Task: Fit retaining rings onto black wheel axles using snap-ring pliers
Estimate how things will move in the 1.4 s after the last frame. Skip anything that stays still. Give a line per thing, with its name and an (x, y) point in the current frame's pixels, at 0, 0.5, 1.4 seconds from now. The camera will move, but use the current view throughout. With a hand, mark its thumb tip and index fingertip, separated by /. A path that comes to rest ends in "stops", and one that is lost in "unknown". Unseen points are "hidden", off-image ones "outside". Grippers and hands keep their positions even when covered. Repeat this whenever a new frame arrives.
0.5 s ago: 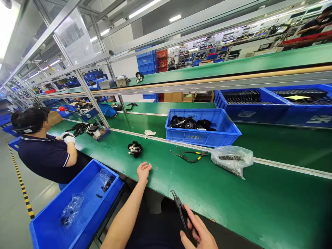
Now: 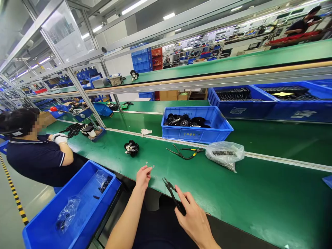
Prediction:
small metal retaining ring: (150, 169) (155, 183) (158, 181)
left hand: (154, 165)/(147, 166) (157, 175)/(149, 176) (157, 177)/(150, 179)

